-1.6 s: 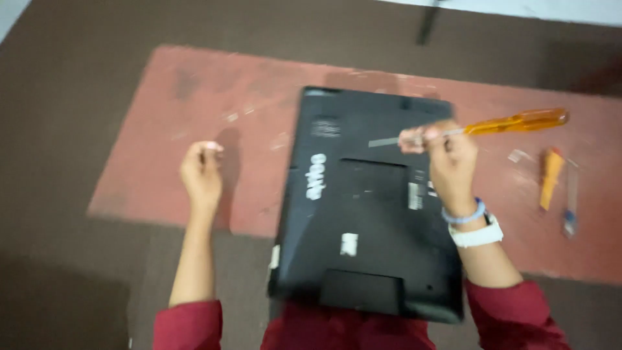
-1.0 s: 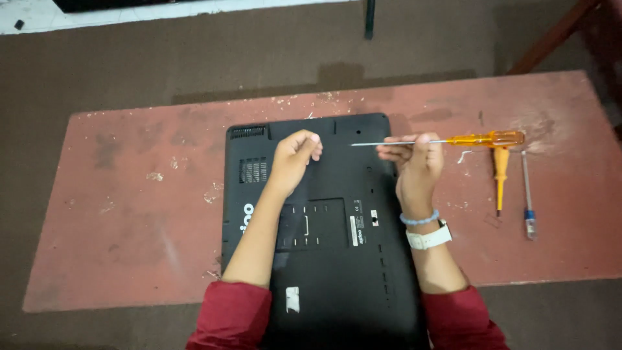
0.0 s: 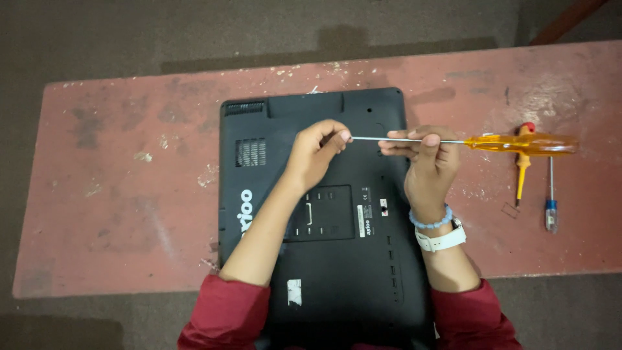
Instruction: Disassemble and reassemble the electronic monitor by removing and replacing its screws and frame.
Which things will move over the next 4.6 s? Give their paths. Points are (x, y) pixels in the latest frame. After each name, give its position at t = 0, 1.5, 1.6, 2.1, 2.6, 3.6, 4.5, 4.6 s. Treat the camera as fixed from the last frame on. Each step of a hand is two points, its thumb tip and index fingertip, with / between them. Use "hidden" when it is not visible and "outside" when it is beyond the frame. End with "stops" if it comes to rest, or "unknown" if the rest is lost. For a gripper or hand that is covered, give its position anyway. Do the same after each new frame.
long screwdriver with translucent orange handle: (466, 143) (489, 115) (488, 115) (497, 114) (481, 113) (445, 114) (460, 125) (459, 118)
left hand: (348, 134)/(351, 140) (422, 151)/(419, 149) (423, 150)/(420, 149) (422, 153)/(423, 152) (419, 154)/(415, 156) (413, 155)/(411, 156) (420, 152)/(429, 144) (418, 150)/(426, 145)
right hand: (441, 135)/(417, 139) (452, 122)/(446, 139) (454, 122)/(446, 138) (460, 122)/(448, 138) (445, 122)/(439, 140) (426, 133)/(428, 131) (437, 126)/(440, 137) (442, 124)/(444, 141)

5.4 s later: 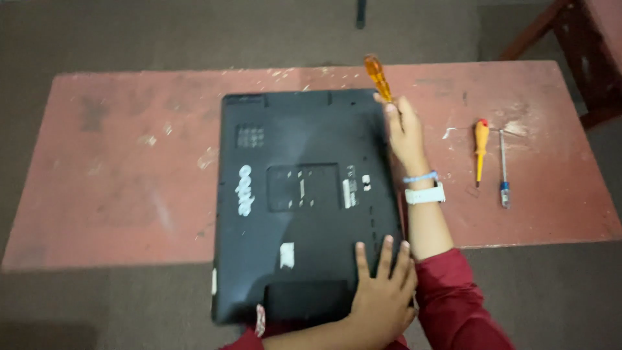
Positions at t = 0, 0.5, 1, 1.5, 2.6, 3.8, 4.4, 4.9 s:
black Axioo monitor: (309, 202) (307, 199) (295, 151) (295, 185) (299, 169) stops
long screwdriver with translucent orange handle: (387, 95) (360, 99) (401, 206) (440, 203) (420, 233) (411, 271) (390, 235) (380, 246)
left hand: (415, 307)/(414, 262) (380, 340)/(396, 326) (206, 281)/(195, 244) (204, 248)/(170, 225) (194, 238)/(181, 224) (345, 251)/(387, 225) (366, 256)/(372, 221) (367, 253)/(363, 238)
right hand: (390, 106)/(386, 113) (368, 103)/(372, 109) (405, 213)/(407, 216) (442, 209)/(442, 216) (422, 229)/(398, 245) (395, 259)/(432, 265) (388, 252)/(407, 233) (362, 250)/(356, 242)

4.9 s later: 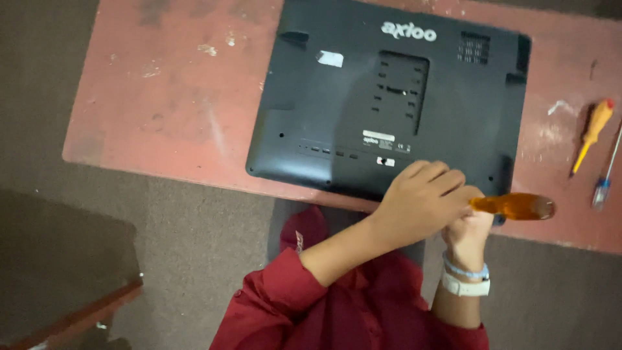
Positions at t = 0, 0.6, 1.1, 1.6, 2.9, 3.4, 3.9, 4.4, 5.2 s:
long screwdriver with translucent orange handle: (478, 204) (485, 200) (476, 196) (417, 176) (26, 162) outside outside (228, 5) (260, 4)
left hand: (479, 208)/(474, 192) (488, 205)/(478, 192) (480, 198)/(471, 188) (453, 190)/(449, 187) (40, 143)/(51, 144) outside (240, 14)/(241, 30) (244, 18)/(245, 31) (271, 33)/(265, 48)
right hand: (444, 204)/(436, 196) (444, 199)/(438, 203) (486, 194)/(488, 166) (509, 196)/(503, 167) (182, 74)/(191, 65) (322, 40)/(325, 9) (320, 36)/(324, 5) (322, 35)/(325, 5) outside

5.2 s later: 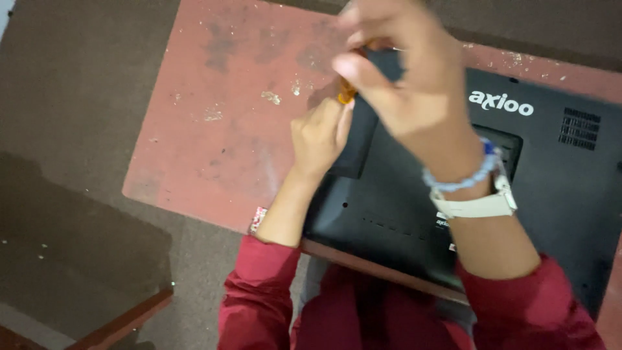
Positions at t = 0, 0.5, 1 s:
long screwdriver with translucent orange handle: (347, 92) (346, 90) (346, 69)
left hand: (346, 105)/(335, 117) (342, 112)/(341, 116) (346, 102)/(342, 86)
right hand: (345, 57)/(355, 23) (366, 57)/(335, 17) (336, 90)/(335, 88)

